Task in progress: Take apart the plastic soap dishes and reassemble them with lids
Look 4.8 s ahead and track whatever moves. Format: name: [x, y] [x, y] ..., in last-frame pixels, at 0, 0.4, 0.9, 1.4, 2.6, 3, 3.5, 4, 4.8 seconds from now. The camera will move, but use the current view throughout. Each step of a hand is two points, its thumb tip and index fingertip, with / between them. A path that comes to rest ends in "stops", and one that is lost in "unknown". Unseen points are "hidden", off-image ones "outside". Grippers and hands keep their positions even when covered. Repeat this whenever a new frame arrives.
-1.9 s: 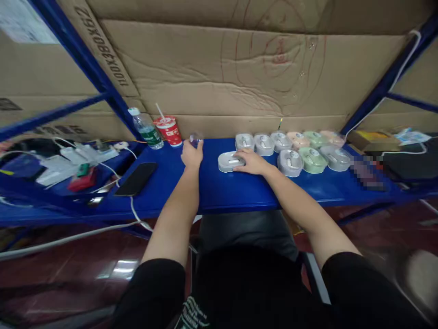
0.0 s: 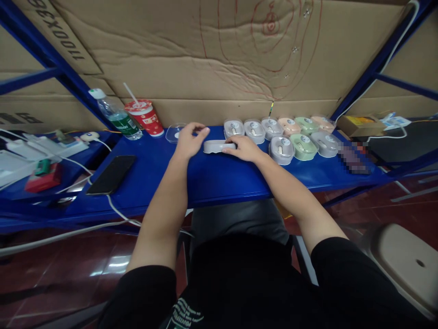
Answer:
grey slotted soap tray: [218, 146] [220, 144] [220, 138] [223, 142] [197, 124] [185, 117] [177, 117] [187, 124] [189, 129]
cream soap dish base: hidden hidden hidden hidden [214, 153] [213, 148] [199, 142] [212, 137] [214, 135]
left hand: [205, 129]/[204, 128] [219, 152]/[216, 139] [217, 142]/[213, 136] [220, 154]/[219, 137] [181, 115]/[190, 130] [162, 114]/[179, 124] [154, 112]/[170, 119] [177, 119]/[181, 129] [191, 135]/[183, 131]
right hand: [222, 150]/[224, 145] [223, 145]/[226, 140] [225, 142]/[224, 131] [225, 148]/[223, 128] [227, 161]/[220, 144] [217, 161]/[218, 149] [214, 163]/[209, 150] [215, 147]/[212, 146] [215, 151]/[211, 144]

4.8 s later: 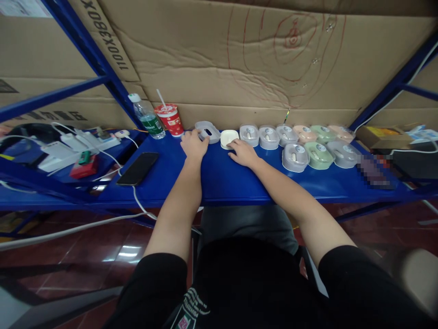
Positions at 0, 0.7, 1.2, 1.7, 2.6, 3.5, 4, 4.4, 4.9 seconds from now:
red paper cup with straw: [170, 120] [170, 120] [170, 120] [170, 120] [171, 116] [138, 134] [134, 133] [130, 132] [130, 132]
left hand: [208, 137]/[201, 133] [205, 141]/[203, 137] [217, 137]/[212, 137] [218, 146]/[213, 138] [178, 115]/[172, 112] [137, 124]/[128, 125] unknown
right hand: [229, 153]/[226, 147] [233, 149]/[231, 148] [231, 151]/[229, 143] [230, 153]/[229, 145] [229, 155]/[226, 147] [228, 156]/[225, 148] [228, 157]/[226, 149] [236, 147]/[235, 136] [242, 150]/[243, 136]

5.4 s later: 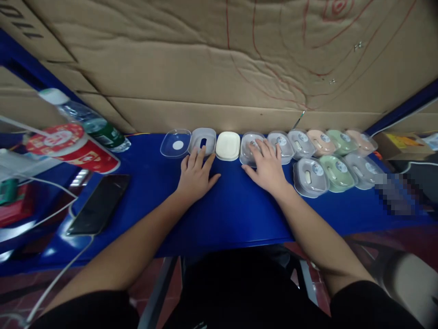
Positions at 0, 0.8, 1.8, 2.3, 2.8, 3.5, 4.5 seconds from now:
clear plastic lid: [253, 146] [254, 151] [234, 162] [217, 140] [175, 139] [174, 142] [167, 147]
grey slotted soap tray: [251, 151] [253, 156] [254, 168] [254, 165] [253, 157] [252, 158] [224, 159]
left hand: [218, 172]/[213, 153] [219, 173]/[217, 160] [223, 167]/[222, 154] [214, 163]/[201, 156] [181, 152]/[170, 150] [174, 154]/[171, 152] [231, 174]/[223, 175]
right hand: [243, 165]/[246, 146] [247, 165]/[247, 147] [254, 141]/[252, 144] [259, 142]/[258, 139] [238, 172]/[240, 155] [242, 171]/[241, 154] [229, 174]/[223, 155]

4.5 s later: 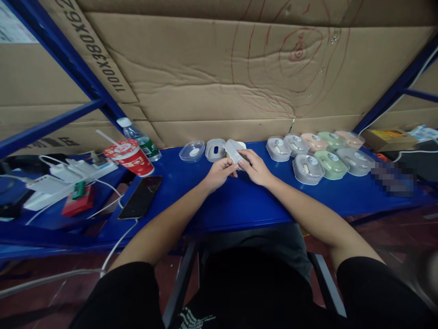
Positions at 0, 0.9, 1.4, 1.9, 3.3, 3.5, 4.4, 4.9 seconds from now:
grey slotted soap tray: [234, 153] [252, 146] [259, 139] [257, 140] [216, 146] [216, 146] [216, 146] [211, 147]
cream soap dish base: hidden [217, 146] [232, 149] [236, 150] [238, 148] [240, 148] [243, 146] [233, 147]
left hand: [240, 165]/[233, 169] [218, 157]/[219, 155] [233, 157]/[235, 157] [239, 158]/[240, 150] [212, 159]/[213, 154] [214, 158]/[212, 154] [215, 158]/[214, 154] [210, 161]/[199, 148]
right hand: [238, 162]/[233, 153] [272, 136]/[256, 141] [277, 134]/[262, 135] [273, 138]/[256, 133] [247, 158]/[244, 157] [249, 155]/[246, 154] [248, 157]/[245, 157] [238, 162]/[235, 157]

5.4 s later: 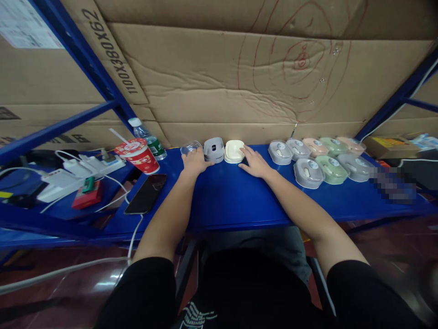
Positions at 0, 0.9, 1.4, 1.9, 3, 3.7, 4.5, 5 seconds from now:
clear plastic lid: [280, 150] [255, 152] [253, 152] [253, 152] [193, 133] [191, 147] [185, 149] [185, 149]
grey slotted soap tray: [280, 154] [255, 156] [253, 156] [253, 154] [258, 156] [256, 155] [253, 151] [212, 138]
cream soap dish base: hidden hidden hidden hidden hidden hidden [262, 164] [257, 156]
left hand: [213, 162]/[203, 150] [221, 156]/[220, 150] [216, 158]/[217, 151] [221, 156]/[216, 149] [197, 142]/[196, 143] [197, 153]/[195, 150] [242, 168]/[245, 158] [217, 150]/[212, 152]
right hand: [240, 165]/[239, 149] [250, 162]/[246, 152] [251, 163]/[251, 149] [252, 162]/[253, 147] [259, 151]/[261, 145] [252, 165]/[258, 151] [272, 134]/[262, 149] [254, 160]/[258, 152]

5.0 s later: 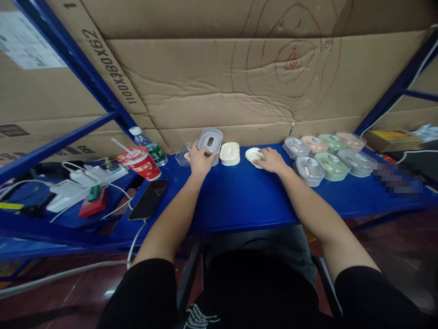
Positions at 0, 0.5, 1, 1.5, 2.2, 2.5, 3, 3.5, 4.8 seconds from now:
cream soap dish base: [255, 156] [254, 157] [252, 148] [249, 146] [226, 150] [227, 151] [226, 150] [229, 151] [229, 151]
clear plastic lid: [296, 146] [296, 146] [296, 146] [296, 146] [296, 146] [296, 146] [296, 146] [299, 147] [250, 155]
left hand: [216, 153]/[211, 155] [214, 154]/[209, 153] [214, 158]/[213, 152] [213, 159]/[212, 155] [217, 158]/[213, 152] [217, 159]/[213, 151] [217, 160]/[213, 150] [220, 157]/[215, 148] [236, 164]/[234, 162]
right hand: [253, 161]/[257, 152] [257, 169]/[254, 157] [251, 157]/[254, 157] [249, 156]/[252, 154] [226, 163]/[228, 152] [229, 163]/[230, 148] [227, 161]/[231, 146] [272, 149]/[284, 140] [259, 130]/[243, 148]

